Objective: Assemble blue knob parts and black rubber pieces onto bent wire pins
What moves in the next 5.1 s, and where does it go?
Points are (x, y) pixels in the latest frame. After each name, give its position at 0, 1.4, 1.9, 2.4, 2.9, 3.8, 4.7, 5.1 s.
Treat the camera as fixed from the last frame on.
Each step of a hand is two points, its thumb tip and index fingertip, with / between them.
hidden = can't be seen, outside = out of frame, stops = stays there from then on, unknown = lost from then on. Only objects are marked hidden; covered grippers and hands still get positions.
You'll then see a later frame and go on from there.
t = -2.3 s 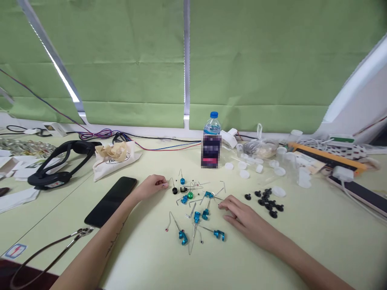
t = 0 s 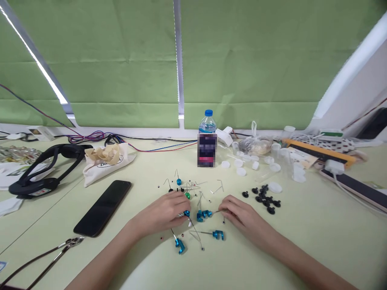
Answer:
blue knob with red-beaded wire: (180, 246) (197, 249) (201, 261) (201, 254) (201, 243) (201, 245) (207, 243) (200, 222)
blue knob with dark-beaded wire: (218, 234) (210, 217) stops
blue knob with bent wire: (207, 213) (205, 206) stops
blue knob with bent wire: (200, 216) (199, 202) stops
left hand: (188, 216)/(192, 215) (202, 261)/(205, 258) (209, 285)/(210, 271) (206, 268)/(209, 266) (208, 254)/(203, 251) (214, 265)/(202, 247) (212, 255)/(216, 248) (203, 223)/(208, 222)
right hand: (225, 209)/(220, 215) (221, 225)/(209, 218) (220, 229)/(209, 221) (221, 225)/(211, 220) (229, 221)/(217, 221) (221, 229)/(225, 242) (231, 225)/(226, 236) (240, 197)/(235, 198)

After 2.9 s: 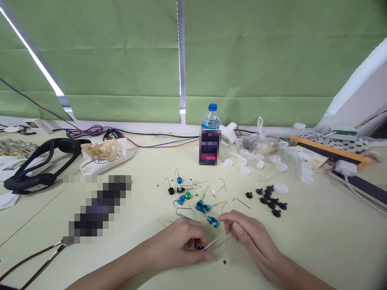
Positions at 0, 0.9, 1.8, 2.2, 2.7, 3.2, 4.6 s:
blue knob with red-beaded wire: (201, 248) (201, 251) (209, 250) (201, 227) (198, 216) (197, 219) (207, 231)
small silver hex key: (241, 202) (241, 202) (241, 202) (240, 199) (239, 202) (228, 220) (221, 228)
left hand: (209, 261)/(204, 257) (215, 273)/(202, 251) (214, 265)/(219, 255) (205, 230)/(210, 228) (202, 226)/(202, 216) (205, 234)/(206, 221) (213, 235)/(210, 229)
right hand: (233, 227)/(220, 226) (224, 235)/(228, 248) (236, 231)/(229, 243) (245, 199)/(239, 200) (260, 213)/(243, 208) (235, 214)/(229, 219) (230, 231)/(222, 228)

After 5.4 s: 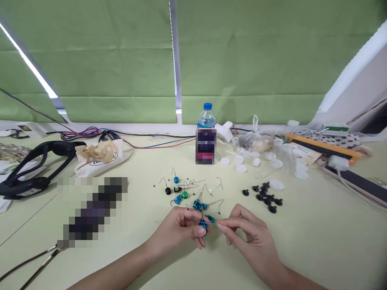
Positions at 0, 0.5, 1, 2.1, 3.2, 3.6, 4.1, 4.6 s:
blue knob with red-beaded wire: (203, 226) (203, 232) (200, 237) (193, 232) (192, 234) (193, 233) (194, 231) (200, 236)
small silver hex key: (217, 225) (215, 228) (215, 235) (211, 230) (212, 232) (216, 239) (213, 229) (209, 230)
left hand: (209, 230)/(212, 226) (209, 228)/(211, 237) (208, 229)/(206, 242) (206, 229)/(207, 240) (204, 231)/(210, 240) (198, 240)/(212, 239) (204, 228)/(206, 238) (207, 226)/(206, 240)
right hand: (223, 226)/(219, 229) (222, 230)/(215, 233) (229, 241)/(217, 228) (217, 233)/(216, 249) (219, 238)/(213, 243) (217, 222)/(219, 255) (226, 234)/(213, 229) (230, 243)/(211, 229)

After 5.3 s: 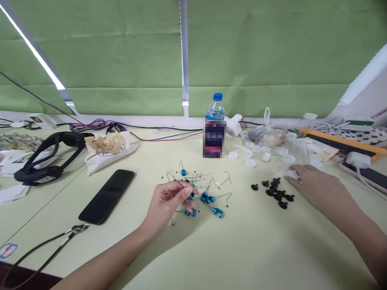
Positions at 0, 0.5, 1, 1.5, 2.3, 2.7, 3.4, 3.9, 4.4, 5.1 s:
blue knob with red-beaded wire: (191, 197) (193, 197) (197, 204) (197, 208) (198, 214) (198, 207) (195, 219) (193, 210) (196, 216) (199, 199)
blue knob with dark-beaded wire: (217, 212) (213, 201) (222, 198) stops
small silver hex key: (199, 189) (203, 190) (208, 199) (220, 213) (220, 218) (221, 204) (216, 215) (221, 204) (222, 213) (222, 205)
round white plastic cap: (291, 175) (211, 227) stops
left hand: (192, 188)/(195, 197) (195, 189)/(197, 198) (202, 196)/(203, 205) (203, 214)/(213, 214) (212, 213)/(211, 225) (209, 205)/(205, 217) (212, 219)/(209, 234) (207, 205)/(209, 217) (213, 215)/(214, 220) (205, 201)/(205, 199)
right hand: (285, 176)/(285, 174) (215, 234)/(208, 222) (212, 234)/(207, 216) (226, 209)/(231, 239) (230, 223)/(226, 233) (232, 207)/(234, 215) (224, 231)/(219, 232) (227, 220)/(223, 221) (233, 215)/(227, 219) (228, 213)/(224, 209)

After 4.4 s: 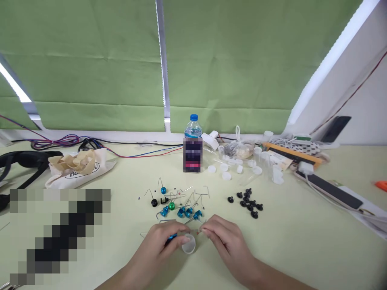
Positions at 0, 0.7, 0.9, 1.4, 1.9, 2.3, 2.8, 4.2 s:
blue knob with red-beaded wire: (173, 237) (175, 218) (181, 227) (186, 237) (182, 228) (183, 227) (183, 227) (180, 222)
small silver hex key: (199, 230) (201, 221) (203, 219) (207, 215) (203, 233) (202, 234) (204, 219) (202, 222)
left hand: (189, 233)/(191, 239) (181, 219)/(182, 217) (185, 231)/(186, 227) (190, 246)/(189, 237) (186, 233)/(186, 228) (187, 232)/(186, 224) (189, 232)/(186, 226) (185, 226)/(184, 222)
right hand: (209, 230)/(203, 235) (206, 229)/(203, 225) (211, 221)/(204, 221) (223, 222)/(215, 228) (208, 232)/(208, 239) (207, 229)/(207, 236) (207, 224)/(208, 229) (205, 227)/(206, 236)

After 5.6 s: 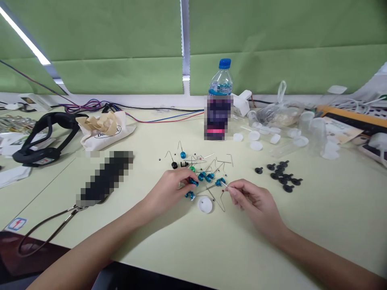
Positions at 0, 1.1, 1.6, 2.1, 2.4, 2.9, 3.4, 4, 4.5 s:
blue knob with red-beaded wire: (193, 183) hidden hidden hidden (202, 175) stops
blue knob with dark-beaded wire: (221, 182) (224, 183) (209, 170) (210, 189) (217, 200) (211, 197) (216, 199) (212, 199) (211, 204)
small silver hex key: (226, 185) (235, 168) (236, 168) (236, 206) (245, 204) (221, 200) (223, 206) (221, 203) (222, 212)
left hand: (194, 186)/(199, 185) (219, 182)/(216, 184) (219, 179)/(219, 171) (217, 193)/(217, 189) (221, 202)/(222, 201) (220, 206)/(211, 196) (219, 204)/(219, 197) (217, 207)/(217, 199) (220, 210)/(218, 221)
right hand: (231, 189)/(228, 195) (241, 176)/(239, 183) (242, 177)/(238, 183) (246, 210)/(237, 212) (251, 202)/(243, 207) (228, 205)/(227, 217) (228, 210)/(227, 224) (227, 205)/(226, 220) (226, 211)/(226, 226)

